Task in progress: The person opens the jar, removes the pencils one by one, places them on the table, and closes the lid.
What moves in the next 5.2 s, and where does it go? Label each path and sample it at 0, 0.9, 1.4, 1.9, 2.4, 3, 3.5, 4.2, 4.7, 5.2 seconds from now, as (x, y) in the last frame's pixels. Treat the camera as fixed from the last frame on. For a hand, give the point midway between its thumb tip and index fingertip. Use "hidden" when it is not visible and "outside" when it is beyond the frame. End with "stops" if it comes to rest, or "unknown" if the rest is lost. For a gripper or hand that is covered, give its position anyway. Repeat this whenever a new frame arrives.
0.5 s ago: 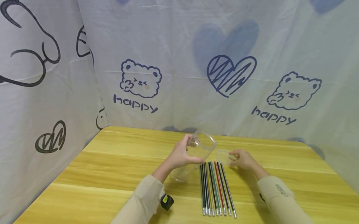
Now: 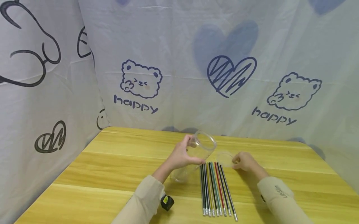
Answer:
clear plastic lid: (225, 159) (230, 157) (225, 150) (226, 141) (225, 136) (215, 138) (211, 141) stops
right hand: (229, 162) (230, 163) (223, 149) (223, 140) (221, 134) (210, 136) (205, 137) (203, 139) (202, 141) (203, 135)

